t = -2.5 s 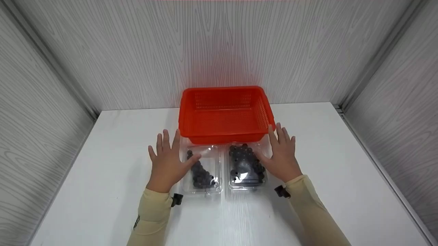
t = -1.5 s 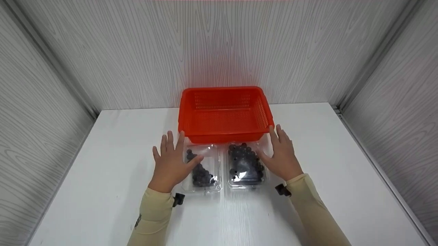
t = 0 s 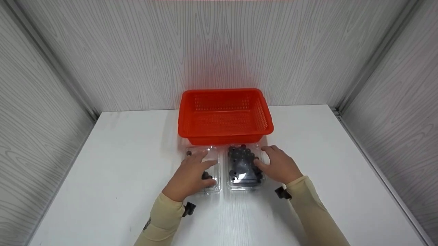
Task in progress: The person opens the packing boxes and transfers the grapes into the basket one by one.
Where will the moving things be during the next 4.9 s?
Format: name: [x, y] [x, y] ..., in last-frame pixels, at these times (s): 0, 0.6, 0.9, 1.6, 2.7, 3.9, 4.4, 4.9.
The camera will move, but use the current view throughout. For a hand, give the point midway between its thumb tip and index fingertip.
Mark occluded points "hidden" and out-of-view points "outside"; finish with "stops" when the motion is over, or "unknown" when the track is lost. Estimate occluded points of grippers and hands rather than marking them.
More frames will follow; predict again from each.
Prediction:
clear plastic box with a thin bunch of grapes: [203, 169] [202, 170] [200, 170] [188, 168] [180, 169] stops
clear plastic box with a large bunch of grapes: [246, 167] [246, 167] [246, 167] [246, 167] [246, 167] [238, 166] [234, 166] [231, 166]
left hand: [213, 168] [214, 170] [212, 170] [199, 167] [202, 155] [218, 163] [227, 173] [225, 172]
right hand: [255, 151] [255, 156] [254, 156] [254, 157] [257, 161] [249, 164] [245, 166] [244, 170]

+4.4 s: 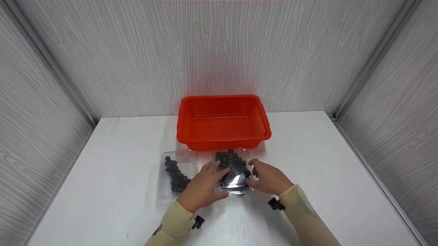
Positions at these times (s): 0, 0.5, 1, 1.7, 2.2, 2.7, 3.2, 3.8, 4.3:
clear plastic box with a large bunch of grapes: [233, 172] [230, 171] [228, 171] [223, 171] stops
right hand: [244, 171] [242, 175] [241, 177] stops

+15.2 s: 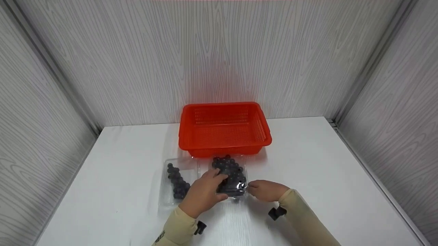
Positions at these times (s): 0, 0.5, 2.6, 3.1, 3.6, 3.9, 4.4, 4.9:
left hand: [225, 183] [225, 183] [242, 181] [242, 180] [240, 179] stops

